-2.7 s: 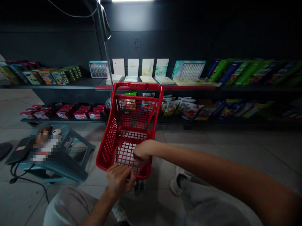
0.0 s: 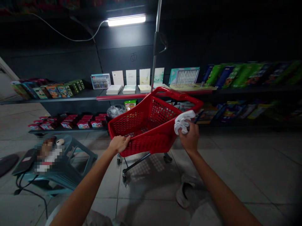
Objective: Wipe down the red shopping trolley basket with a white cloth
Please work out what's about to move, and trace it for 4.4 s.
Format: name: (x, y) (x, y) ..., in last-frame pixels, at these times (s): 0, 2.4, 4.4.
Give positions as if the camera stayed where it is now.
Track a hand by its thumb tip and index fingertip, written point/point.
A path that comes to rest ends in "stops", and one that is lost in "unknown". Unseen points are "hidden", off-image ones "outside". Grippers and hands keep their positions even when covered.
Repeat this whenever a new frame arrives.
red shopping trolley: (149, 126) (160, 124) (159, 123)
white cloth: (183, 122) hidden (168, 147)
left hand: (131, 137)/(126, 145) (140, 133)/(134, 141) (137, 133)/(131, 141)

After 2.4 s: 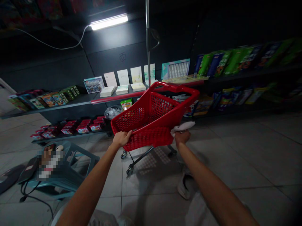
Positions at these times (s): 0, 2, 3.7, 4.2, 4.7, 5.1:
red shopping trolley: (150, 121) (149, 120) (139, 123) (135, 127) stops
white cloth: hidden (162, 141) (177, 120) (161, 137) (180, 126) (170, 121)
left hand: (131, 131)/(127, 140) (129, 132)/(125, 141) (130, 124)/(127, 131) (124, 124)/(123, 129) (136, 123)/(137, 131) (136, 124)/(135, 132)

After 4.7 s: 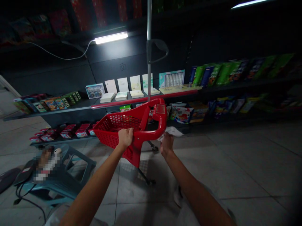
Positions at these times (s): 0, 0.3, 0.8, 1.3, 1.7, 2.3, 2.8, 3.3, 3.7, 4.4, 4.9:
red shopping trolley: (131, 131) (130, 130) (124, 133) (122, 132) (120, 131) (121, 133) (122, 134) (114, 137) (111, 137) stops
white cloth: (171, 132) (158, 127) (134, 125) (151, 103) (144, 114) (127, 126) (145, 115) (137, 121) (134, 125) (150, 82) (135, 100)
left hand: (130, 128)/(131, 136) (130, 129)/(129, 137) (125, 133)/(122, 139) unknown
right hand: (163, 131)/(161, 130) (159, 130)/(153, 122) (139, 127)/(136, 125) (152, 104)/(151, 102) (145, 117)/(141, 113) (132, 125)/(125, 125) (147, 116)/(144, 114) (141, 124)/(137, 119) (136, 127)/(133, 123) (156, 79)/(150, 77) (133, 99)/(136, 94)

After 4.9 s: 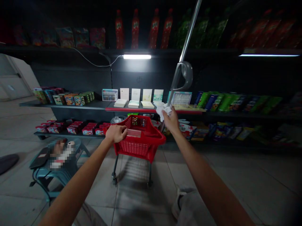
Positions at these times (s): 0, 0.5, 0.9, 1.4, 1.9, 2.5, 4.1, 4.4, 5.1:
red shopping trolley: (136, 137) (130, 138) (124, 138) (128, 138) (130, 137) (129, 136) (142, 133) stops
white cloth: (163, 111) (147, 125) (139, 130) (135, 135) (137, 138) (145, 136) hidden (157, 141) hidden
left hand: (127, 130)/(125, 132) (110, 126)/(112, 126) (124, 135)/(127, 132) (129, 140)/(125, 145) (114, 135)/(112, 141) (106, 131)/(107, 135) (138, 133)/(129, 133) (139, 131)/(131, 133) (142, 133)/(135, 132)
right hand: (163, 110)/(164, 107) (146, 126)/(146, 122) (138, 131)/(138, 128) (135, 136)/(134, 133) (138, 139)/(134, 134) (146, 138)/(142, 134) unknown

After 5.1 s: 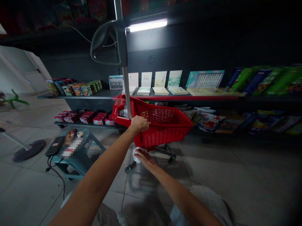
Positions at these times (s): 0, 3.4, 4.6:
red shopping trolley: (153, 126) (148, 128) (146, 128)
white cloth: hidden (140, 154) (175, 135)
left hand: (151, 125)/(143, 124) (143, 125)/(135, 127) (137, 129)/(129, 126)

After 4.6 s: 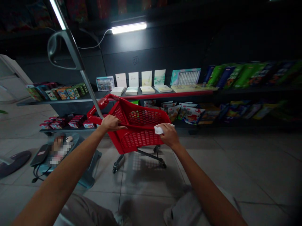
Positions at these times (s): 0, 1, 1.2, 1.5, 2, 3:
white cloth: (160, 129) (158, 135) (154, 136) (151, 141) (167, 130) (139, 160)
left hand: (125, 127)/(117, 126) (127, 130)/(114, 120) (139, 131)/(124, 130) (138, 132)/(123, 129) (128, 132)/(116, 129) (125, 133)/(115, 129)
right hand: (160, 131)/(157, 128) (161, 136)/(160, 135) (158, 139)/(155, 133) (155, 143)/(149, 138) (167, 135)/(165, 128) (140, 163)/(135, 162)

